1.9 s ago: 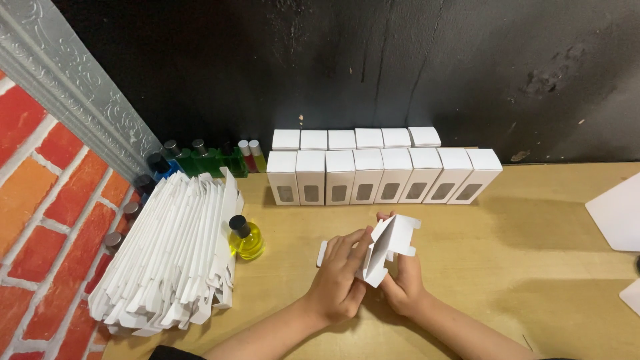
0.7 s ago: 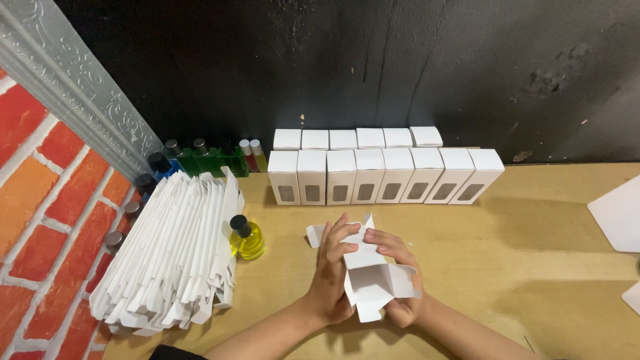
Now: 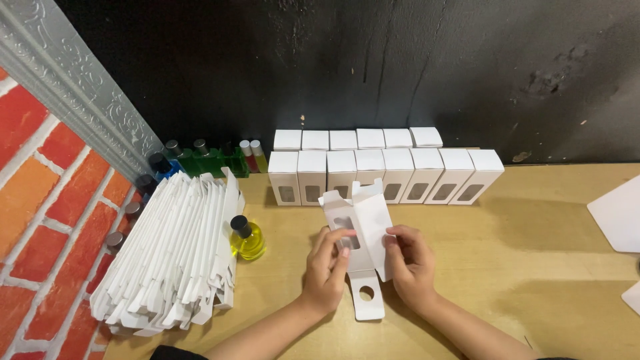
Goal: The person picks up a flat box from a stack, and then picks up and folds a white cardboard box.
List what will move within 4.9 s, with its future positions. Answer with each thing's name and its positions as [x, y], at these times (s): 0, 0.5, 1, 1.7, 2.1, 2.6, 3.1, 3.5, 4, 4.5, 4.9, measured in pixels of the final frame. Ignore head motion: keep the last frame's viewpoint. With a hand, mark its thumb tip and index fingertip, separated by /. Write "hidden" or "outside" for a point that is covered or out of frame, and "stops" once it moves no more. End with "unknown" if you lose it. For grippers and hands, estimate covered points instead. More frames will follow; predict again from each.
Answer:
white cardboard box with window: [360, 238] [367, 245] [367, 251] [367, 250] [366, 252] [366, 252] [367, 252] [361, 252] stops
left hand: [345, 249]/[355, 236] [341, 238]/[349, 221] [361, 257]/[346, 213] [362, 254]/[357, 221] [345, 264]/[360, 227] [341, 257]/[357, 218] [333, 255]/[358, 227] [330, 253]/[349, 223] [331, 252]/[352, 225] stops
right hand: [393, 241]/[391, 234] [387, 261]/[383, 234] [369, 263]/[382, 235] [398, 255]/[393, 235] [391, 256]/[378, 239] [393, 264]/[376, 233] [395, 279]/[381, 229] [371, 278]/[377, 229] [371, 276]/[379, 236] stops

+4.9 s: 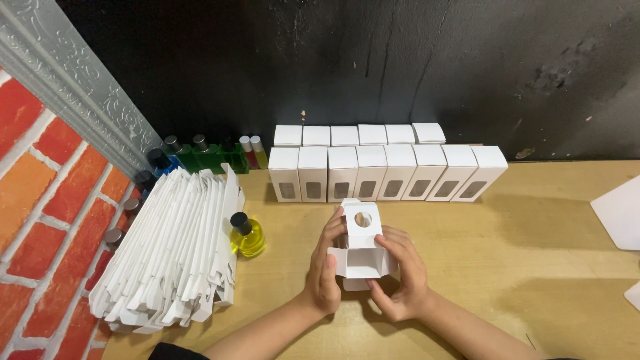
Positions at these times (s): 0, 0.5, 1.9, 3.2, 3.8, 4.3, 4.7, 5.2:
white cardboard box with window: [362, 252] [370, 245] [369, 244] [366, 246] [379, 242] [379, 242] [376, 246] [372, 256]
left hand: [331, 255]/[352, 227] [345, 261]/[348, 230] [357, 272]/[360, 242] [357, 259]/[346, 219] [352, 262]/[362, 228] [353, 259]/[361, 229] [361, 261]/[347, 237] [366, 275]/[367, 226]
right hand: [372, 278]/[379, 240] [394, 260]/[402, 237] [374, 271]/[385, 234] [377, 286]/[382, 226] [386, 279]/[400, 236] [387, 279]/[398, 237] [394, 265]/[407, 226] [384, 296]/[396, 229]

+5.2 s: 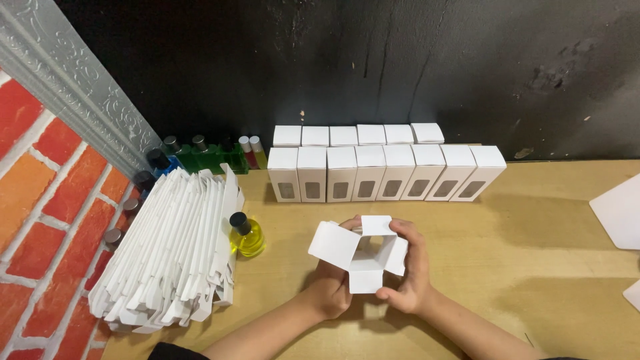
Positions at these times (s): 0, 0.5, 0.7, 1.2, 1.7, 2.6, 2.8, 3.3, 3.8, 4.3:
white cardboard box with window: [370, 253] [365, 252] [364, 253] [365, 254] [370, 248] [361, 237] [360, 235] [370, 237] [369, 247] [360, 259]
left hand: [365, 272]/[365, 224] [358, 266]/[363, 233] [362, 267]/[358, 242] [360, 269]/[358, 240] [360, 269]/[356, 224] [346, 242]/[330, 222] [356, 253]/[334, 217] [355, 257]/[344, 223] [361, 264]/[348, 234] [368, 276]/[347, 241]
right hand: [382, 293]/[394, 227] [373, 281]/[389, 242] [376, 285]/[385, 254] [376, 285]/[386, 251] [411, 284]/[398, 227] [387, 247]/[404, 227] [382, 253]/[400, 237] [390, 263]/[402, 247] [403, 273]/[398, 244] [387, 274]/[391, 260]

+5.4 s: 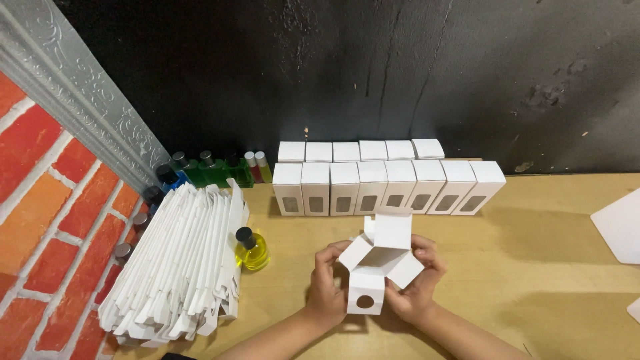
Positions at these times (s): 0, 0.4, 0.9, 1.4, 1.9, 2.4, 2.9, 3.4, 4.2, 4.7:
white cardboard box with window: [378, 263] [381, 263] [380, 264] [379, 265] [370, 252] [371, 252] [378, 254] [378, 254] [371, 254] [384, 257]
left hand: [366, 277]/[343, 253] [359, 276]/[340, 254] [360, 276]/[351, 252] [365, 276]/[351, 254] [354, 264]/[338, 241] [361, 265]/[349, 237] [356, 259]/[361, 250] [356, 259]/[361, 249] [353, 253]/[339, 230] [363, 263]/[358, 229]
right hand: [388, 276]/[419, 257] [391, 278]/[414, 241] [390, 275]/[407, 252] [390, 273]/[403, 256] [402, 273]/[424, 239] [387, 268]/[407, 235] [381, 259]/[393, 242] [378, 257]/[392, 244] [404, 250]/[388, 233] [420, 233]/[396, 228]

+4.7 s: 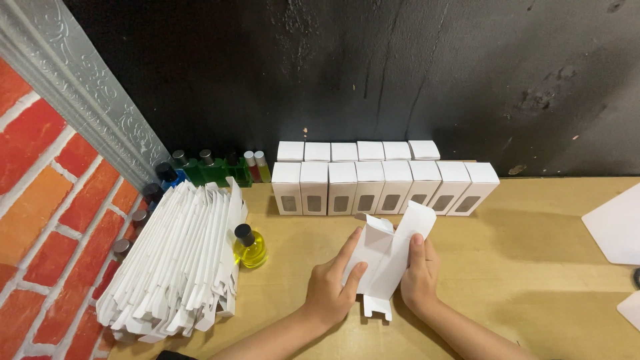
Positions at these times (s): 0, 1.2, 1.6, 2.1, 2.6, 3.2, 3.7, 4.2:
white cardboard box with window: [382, 260] [378, 258] [371, 254] [371, 253] [372, 252] [374, 252] [364, 251] [361, 249]
left hand: [361, 265]/[356, 232] [380, 281]/[357, 225] [362, 272]/[367, 257] [359, 268]/[367, 262] [360, 267]/[350, 231] [362, 266]/[351, 220] [354, 257]/[356, 254] [353, 254]/[355, 253]
right hand: [417, 236]/[394, 232] [402, 260]/[375, 241] [381, 253]/[383, 236] [377, 251]/[384, 239] [382, 251]/[384, 238] [398, 253]/[388, 222] [379, 253]/[380, 227] [374, 251]/[381, 224]

